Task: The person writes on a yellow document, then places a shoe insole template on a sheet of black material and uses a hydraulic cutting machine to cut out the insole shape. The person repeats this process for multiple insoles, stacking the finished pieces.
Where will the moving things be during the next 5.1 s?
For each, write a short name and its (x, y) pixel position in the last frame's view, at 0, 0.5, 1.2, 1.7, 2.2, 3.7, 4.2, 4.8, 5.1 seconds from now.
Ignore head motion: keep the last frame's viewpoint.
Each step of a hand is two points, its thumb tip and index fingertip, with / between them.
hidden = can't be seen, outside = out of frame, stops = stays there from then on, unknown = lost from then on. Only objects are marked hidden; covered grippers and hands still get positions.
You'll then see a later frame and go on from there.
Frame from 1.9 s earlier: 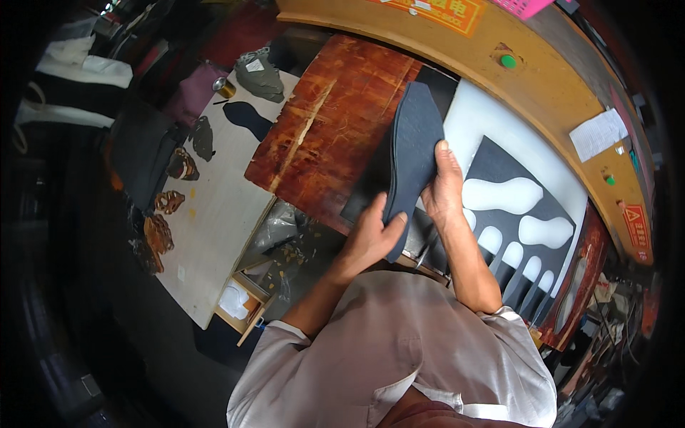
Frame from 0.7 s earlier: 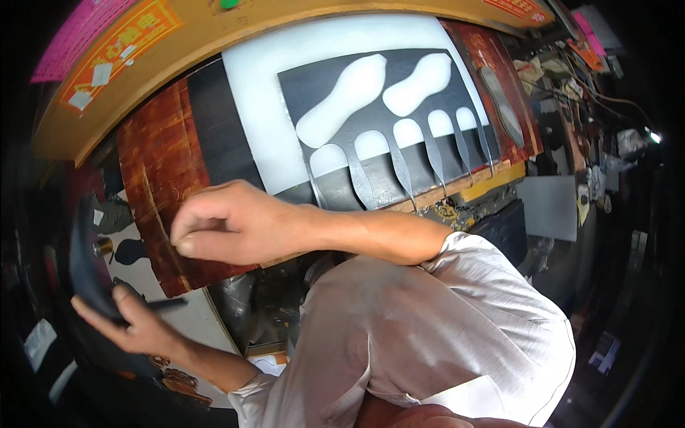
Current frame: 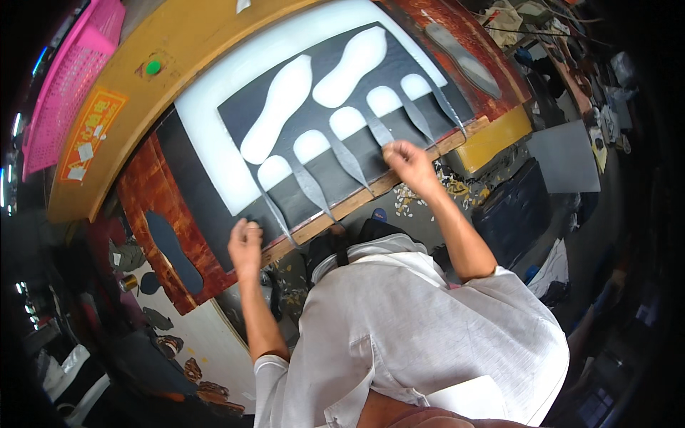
black scrap sheet with insole-shaped holes: (321, 116) (328, 112) (349, 121) (373, 212) (431, 268) (601, 262) (620, 269) (604, 279) (608, 279)
left hand: (252, 223)/(245, 219) (265, 222)/(251, 220) (260, 123)/(261, 136) (324, 139)/(312, 119) (367, 226)/(368, 220) (547, 172)/(543, 176) (575, 245)/(564, 246) (599, 267)/(595, 273) (588, 274)/(582, 275)
right hand: (386, 155)/(383, 151) (434, 103)/(441, 93) (407, 116)/(411, 114) (433, 327)/(430, 289) (465, 388)/(476, 379) (593, 349)/(592, 345) (615, 307)/(611, 309) (607, 335)/(604, 333) (617, 325)/(616, 323)

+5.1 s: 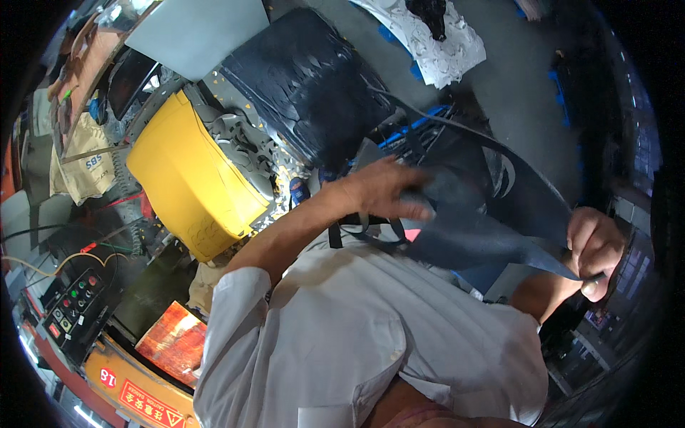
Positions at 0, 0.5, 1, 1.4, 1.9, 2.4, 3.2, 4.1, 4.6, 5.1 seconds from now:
black scrap sheet with insole-shaped holes: (476, 209) (442, 179) (458, 142) (483, 158) (422, 175) (430, 179) (428, 177) (421, 157) (305, 78) (310, 95)
left hand: (430, 221)/(428, 193) (363, 246)/(359, 238) (385, 232)/(379, 215) (439, 129)/(470, 101) (336, 206)/(337, 190) (334, 244)/(331, 237) (356, 244)/(353, 236) (360, 211)/(357, 204) (216, 78)/(199, 72) (298, 305)/(296, 309)
right hand: (581, 299)/(584, 278) (528, 169)/(526, 164) (527, 151)/(527, 151) (554, 237)/(554, 221) (522, 197)/(520, 187) (523, 178)/(516, 169) (538, 151)/(532, 144) (513, 108)/(509, 106) outside (419, 255)/(422, 255)

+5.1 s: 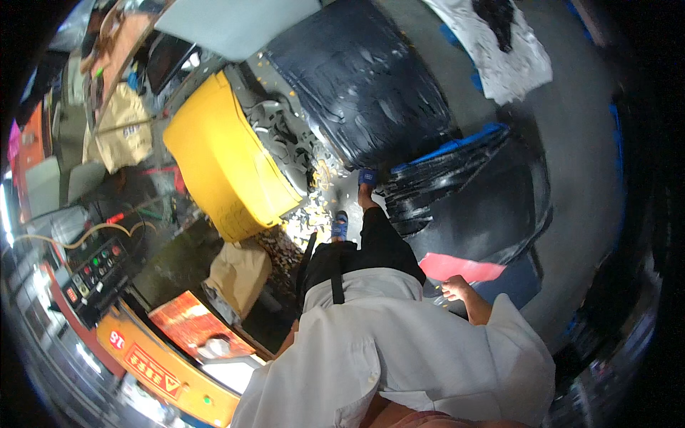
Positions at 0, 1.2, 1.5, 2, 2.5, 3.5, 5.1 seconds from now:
large dark blue-black material sheet: (514, 284) (514, 284) (514, 284) (514, 284) (502, 287) (504, 412) outside
left hand: (311, 306)/(308, 308) (385, 287)/(382, 289) (428, 313)/(421, 312) (469, 279)/(466, 275) (478, 269)/(483, 259) (521, 426)/(528, 422) outside
right hand: (442, 282)/(445, 283) (390, 355)/(390, 351) (415, 372)/(413, 367) (405, 365)/(401, 364) (404, 360)/(398, 358) (489, 407)/(487, 419) unknown

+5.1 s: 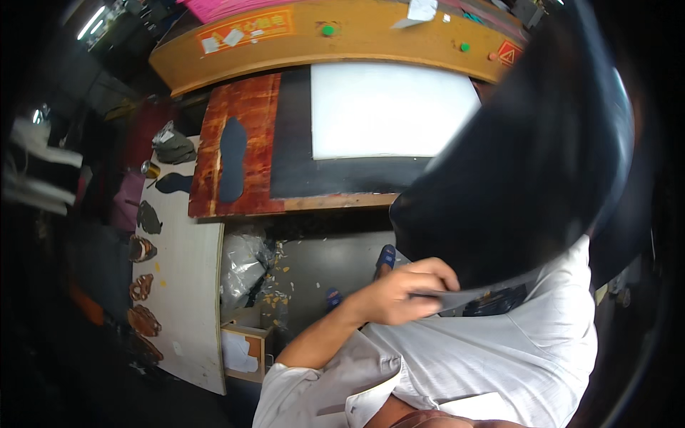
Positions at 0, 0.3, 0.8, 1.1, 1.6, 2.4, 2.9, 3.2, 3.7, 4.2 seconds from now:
large dark blue-black material sheet: (530, 177) (396, 110) (356, 141) (393, 153) (408, 134) (414, 115) (418, 109) (404, 106) stops
metal insole cutting template: hidden (516, 151) (516, 151) (516, 151) (516, 151) (516, 151) (509, 143) (514, 152) (370, 99) (356, 104)
left hand: (431, 304)/(431, 303) (282, 232)/(290, 214) (260, 220)/(268, 216) (321, 242)/(328, 236) (341, 186)/(342, 195) (327, 128)/(317, 135) (344, 151)/(333, 136) (353, 153)/(339, 137) (346, 152)/(343, 140) (348, 155)/(343, 145)

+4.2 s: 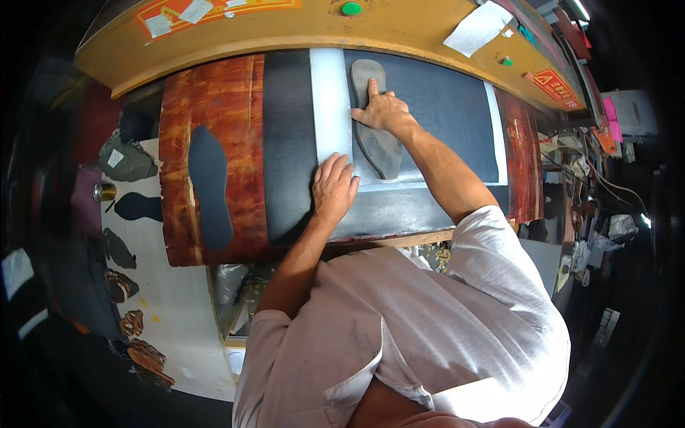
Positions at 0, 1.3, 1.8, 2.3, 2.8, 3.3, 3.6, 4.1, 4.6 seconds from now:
metal insole cutting template: (375, 120) (377, 102) (377, 102) (377, 102) (377, 102) (377, 102) (377, 102) (383, 106) (406, 117)
sliding wooden press table with white cutting board: (369, 150) (369, 150) (364, 143) (376, 106) (367, 97) (373, 93) (380, 110) (384, 142) (384, 142)
left hand: (356, 180)/(351, 167) (355, 187)/(351, 173) (340, 179)/(345, 168) (342, 119)/(341, 117) (344, 92)/(340, 95) (347, 99)/(343, 101) (342, 113)/(342, 127) (367, 155)/(360, 162) (374, 163)/(365, 171)
right hand: (354, 111)/(377, 81) (395, 76)/(394, 80) (432, 117)/(427, 118) (482, 76)/(483, 75) (408, 95)/(407, 94) (410, 101)/(410, 105) (396, 114)/(400, 98) (383, 141)/(386, 112) (396, 158)/(400, 134)

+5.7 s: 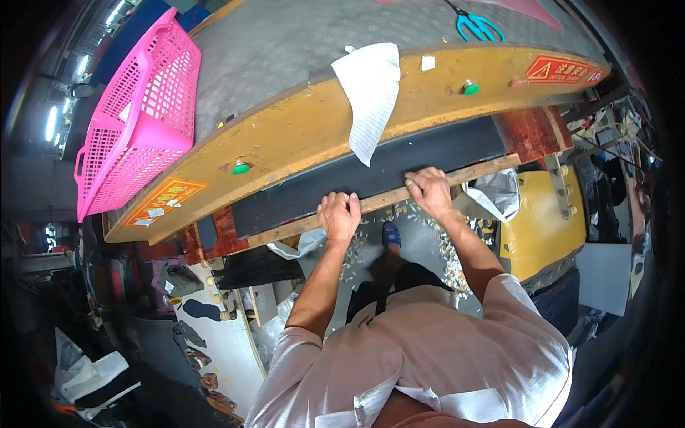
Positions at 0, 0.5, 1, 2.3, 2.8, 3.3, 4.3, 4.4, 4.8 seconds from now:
metal insole cutting template: (347, 171) (349, 178) (351, 185) (392, 175) hidden hidden (398, 192) (416, 208) (449, 208)
sliding wooden press table with white cutting board: (369, 177) (368, 175) (373, 224) (379, 226) (371, 183) (369, 176) (389, 237) stops
left hand: (353, 195)/(347, 204) (355, 198)/(350, 207) (354, 245)/(351, 255) (363, 239)/(358, 246) (389, 199)/(382, 204) (381, 182)/(376, 191) (397, 254)/(391, 260) (401, 266)/(395, 273) (406, 280)/(400, 288)
right hand: (410, 178)/(410, 171) (411, 186)/(412, 184) (366, 225)/(371, 194) (388, 217)/(391, 191) (451, 111)/(466, 89) (422, 174)/(422, 169) (401, 241)/(403, 212) (421, 247)/(423, 216) (449, 253)/(452, 228)

